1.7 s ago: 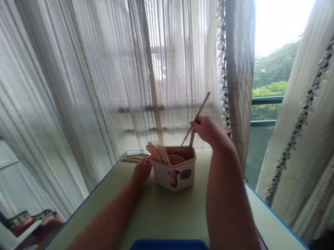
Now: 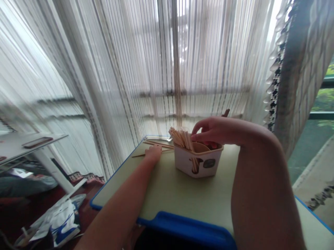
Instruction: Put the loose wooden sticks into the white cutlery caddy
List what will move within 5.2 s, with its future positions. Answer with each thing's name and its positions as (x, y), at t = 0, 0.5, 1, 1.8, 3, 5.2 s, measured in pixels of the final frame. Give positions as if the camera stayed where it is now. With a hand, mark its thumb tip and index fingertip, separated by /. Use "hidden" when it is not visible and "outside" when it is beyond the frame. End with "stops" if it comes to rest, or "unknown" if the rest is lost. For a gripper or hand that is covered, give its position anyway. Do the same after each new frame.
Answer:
long wooden chopstick: (151, 153) (150, 131) (150, 129) (167, 118) (220, 111) hidden
left hand: (162, 151)/(161, 151) (148, 137)/(151, 135) (147, 139)/(151, 137) (154, 139)/(156, 138) (168, 148)/(169, 144) (152, 151)/(150, 152)
right hand: (192, 139)/(194, 141) (170, 150)/(171, 153) (163, 144)/(166, 147) (162, 111)/(164, 115) (212, 123)/(216, 128) (204, 109)/(207, 114)

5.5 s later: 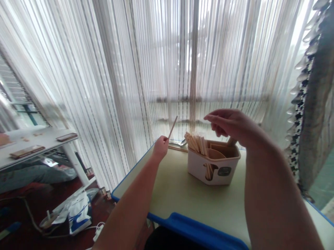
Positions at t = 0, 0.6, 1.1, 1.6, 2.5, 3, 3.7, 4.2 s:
long wooden chopstick: (170, 134) (180, 125) (202, 113) (249, 94) (233, 116) hidden hidden hidden
left hand: (168, 140)/(169, 140) (174, 139)/(176, 137) (175, 142)/(176, 137) (179, 144)/(179, 139) (179, 146)/(180, 143) (174, 149)/(174, 144) (175, 153)/(174, 147) unknown
right hand: (206, 119)/(206, 124) (178, 125)/(178, 128) (202, 107)/(202, 113) (230, 100)/(228, 109) (222, 123)/(226, 128) (220, 115)/(223, 119) (170, 152)/(172, 153) (172, 159)/(172, 155)

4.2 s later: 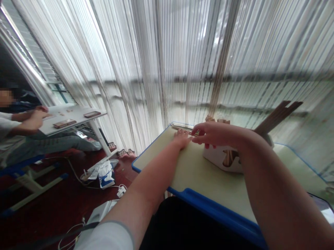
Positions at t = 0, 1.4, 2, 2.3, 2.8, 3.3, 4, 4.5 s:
long wooden chopstick: hidden (205, 110) (313, 62) (303, 87) (275, 103) (271, 111) (261, 117) (261, 117)
white cutlery caddy: (230, 156) (230, 156) (230, 156) (230, 156) (230, 156) (235, 151) stops
right hand: (193, 141)/(191, 137) (205, 107)/(205, 115) (294, 66)/(279, 76) (307, 82)/(297, 90) (278, 101)/(278, 103) (285, 82)/(286, 75) (190, 141)/(190, 135) (191, 141)/(191, 135)

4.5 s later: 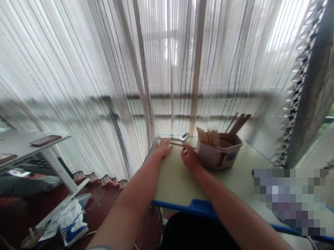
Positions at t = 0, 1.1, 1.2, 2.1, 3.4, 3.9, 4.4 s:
long wooden chopstick: (180, 145) (177, 148) (176, 145) (171, 151) (196, 140) (331, 112) (257, 111)
left hand: (174, 146)/(171, 139) (165, 141)/(166, 140) (164, 138)/(164, 133) (159, 132)/(157, 130) (174, 155)/(174, 155) (193, 143)/(187, 136) (204, 156)/(198, 144)
right hand: (184, 151)/(182, 146) (184, 153)/(182, 155) (184, 152)/(182, 154) (177, 158)/(173, 153) (183, 146)/(181, 145) (245, 121)/(240, 119) (235, 124)/(231, 127)

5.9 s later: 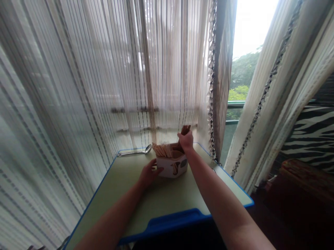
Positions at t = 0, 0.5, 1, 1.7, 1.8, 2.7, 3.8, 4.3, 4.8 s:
left hand: (162, 168)/(160, 160) (161, 168)/(160, 160) (161, 167)/(159, 160) (161, 168)/(159, 161) (161, 168)/(160, 161) (122, 163)/(120, 158) (117, 165)/(120, 161) (120, 163)/(122, 162) (120, 163)/(122, 163)
right hand: (179, 133)/(185, 130) (179, 133)/(183, 131) (181, 131)/(182, 126) (180, 134)/(179, 133) (181, 134)/(180, 133) (137, 169)/(136, 165) (135, 158)/(135, 158) (136, 158)/(135, 160) unknown

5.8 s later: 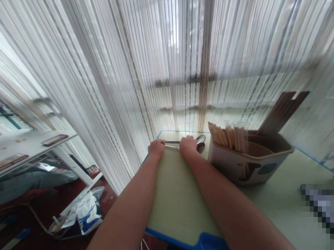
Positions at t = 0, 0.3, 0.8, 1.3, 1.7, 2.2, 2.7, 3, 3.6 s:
perforated metal spoon: (186, 142) (186, 142) (182, 139) (181, 135) (175, 144) (174, 208) (181, 205) (181, 199) (184, 204)
left hand: (162, 144)/(165, 144) (162, 142)/(161, 140) (163, 142)/(161, 140) (162, 138)/(160, 136) (151, 148)/(154, 142) (150, 182)/(158, 174) (149, 181)/(153, 176) (166, 188)/(159, 183) (167, 187)/(160, 186)
right hand: (184, 140)/(183, 141) (182, 140)/(181, 140) (178, 138)/(177, 139) (174, 134)/(173, 134) (166, 138)/(167, 139) (177, 177)/(177, 172) (204, 171)/(204, 162) (206, 170)/(204, 161) (215, 165)/(212, 158)

